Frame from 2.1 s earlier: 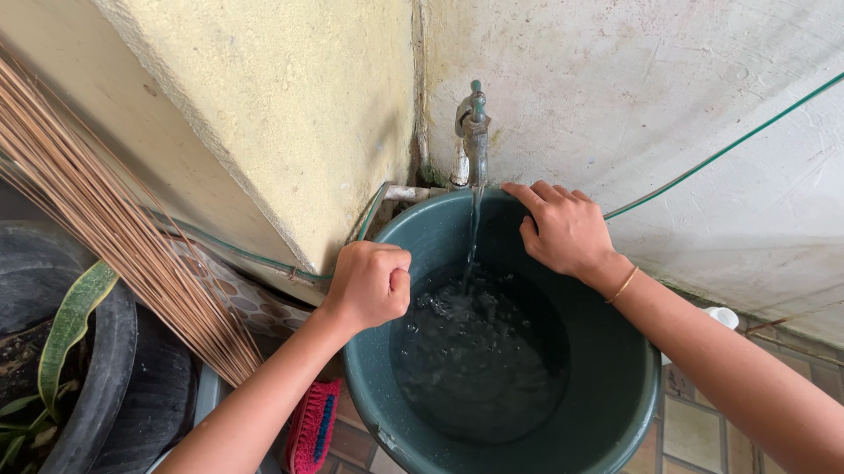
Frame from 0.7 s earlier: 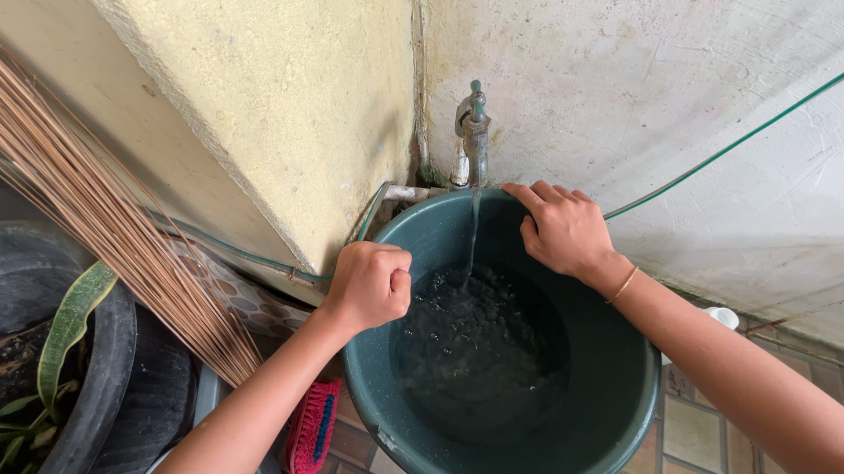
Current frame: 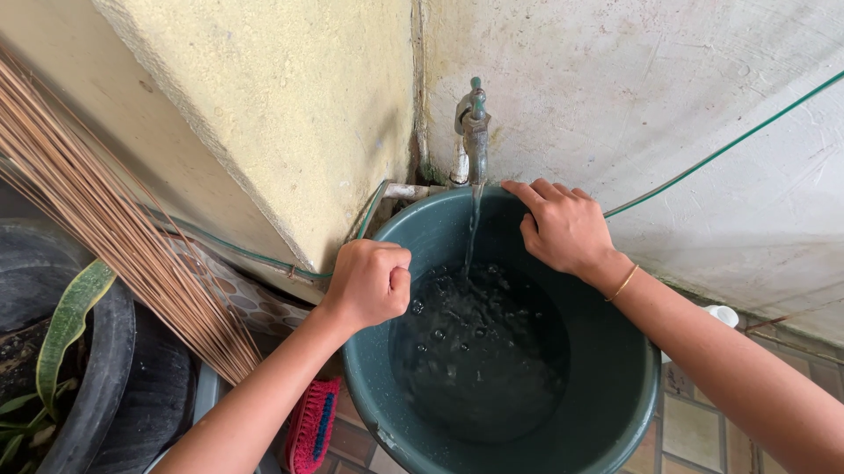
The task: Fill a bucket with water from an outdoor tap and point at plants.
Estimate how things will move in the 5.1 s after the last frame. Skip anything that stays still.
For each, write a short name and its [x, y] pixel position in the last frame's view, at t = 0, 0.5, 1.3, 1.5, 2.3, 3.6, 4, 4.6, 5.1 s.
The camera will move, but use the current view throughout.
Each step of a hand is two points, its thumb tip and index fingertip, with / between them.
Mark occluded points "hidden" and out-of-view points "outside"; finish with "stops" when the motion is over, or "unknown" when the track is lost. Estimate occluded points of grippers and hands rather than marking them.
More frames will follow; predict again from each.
left hand: [396, 266]/[385, 278] [396, 267]/[384, 280] [397, 267]/[386, 279] [397, 267]/[385, 281] [405, 260]/[395, 263] [405, 224]/[410, 203] stops

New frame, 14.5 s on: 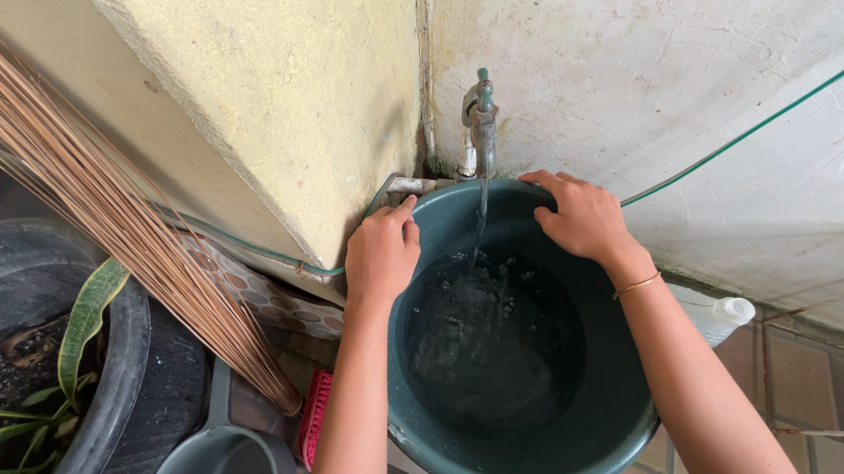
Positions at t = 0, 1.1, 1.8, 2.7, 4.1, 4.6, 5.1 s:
left hand: [408, 219]/[414, 198] [408, 219]/[414, 198] [411, 219]/[416, 198] [401, 192]/[399, 198] unknown
right hand: [542, 212]/[523, 178] [542, 213]/[524, 179] [545, 217]/[527, 183] [567, 171]/[550, 159] outside unknown

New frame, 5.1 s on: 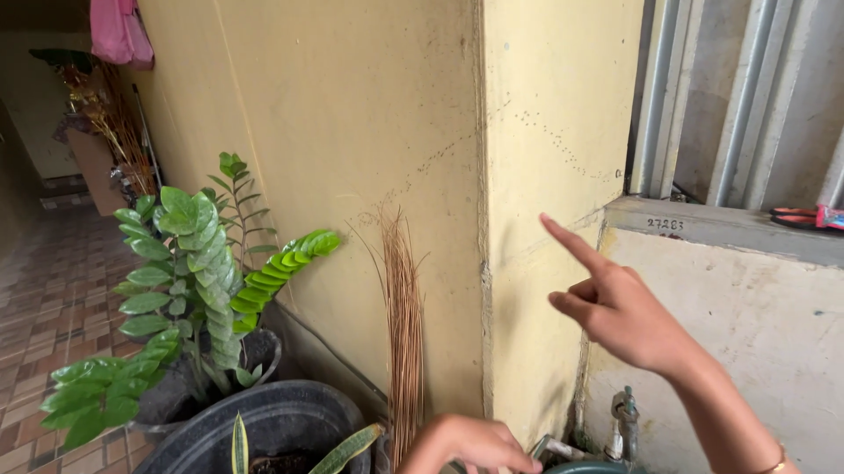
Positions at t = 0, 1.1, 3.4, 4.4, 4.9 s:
bright green leafy plant stem: [274, 273] [274, 273] [156, 331] [150, 341] [150, 341]
left hand: [535, 465]/[526, 462] [513, 441]/[509, 438] [68, 407]/[67, 359] [67, 431]/[61, 381] [62, 434]/[58, 385]
right hand: [548, 297]/[543, 213] [641, 345]/[634, 284] [701, 381]/[683, 359] [693, 379]/[676, 362] [689, 377]/[673, 360]

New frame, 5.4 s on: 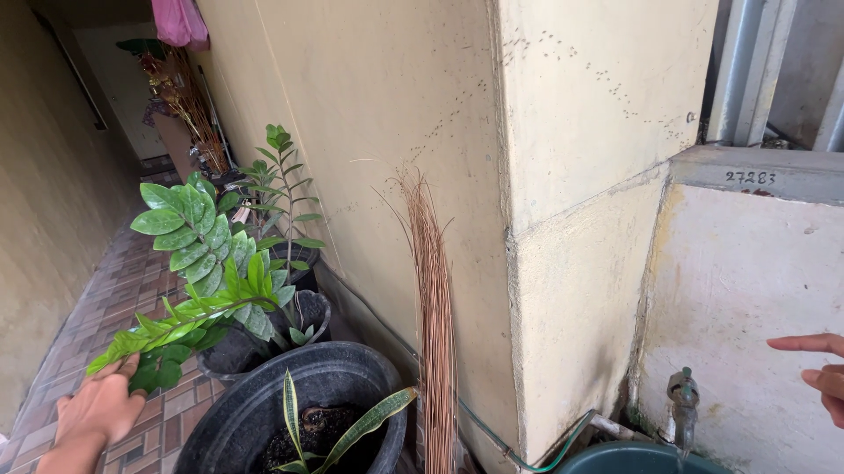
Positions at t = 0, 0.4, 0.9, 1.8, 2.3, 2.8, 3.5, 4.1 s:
brown stick broom: [435, 316] [435, 316] [435, 316] [435, 316] [435, 316] [435, 316] [441, 323] [468, 333]
bright green leafy plant stem: [198, 313] [199, 315] [203, 311] [322, 246] stops
left hand: [139, 395]/[133, 350] [144, 396]/[136, 351] [148, 397]/[138, 349] [314, 403]/[310, 367] [430, 350]/[407, 358] [439, 398]/[411, 374] [455, 418]/[427, 388] [485, 452]/[446, 402]
right hand: [801, 368]/[778, 347] [804, 367]/[780, 343] [807, 367]/[782, 343] [824, 365]/[794, 343] [809, 368]/[785, 349] [815, 367]/[790, 349] [807, 374]/[779, 354] [797, 369]/[770, 348]

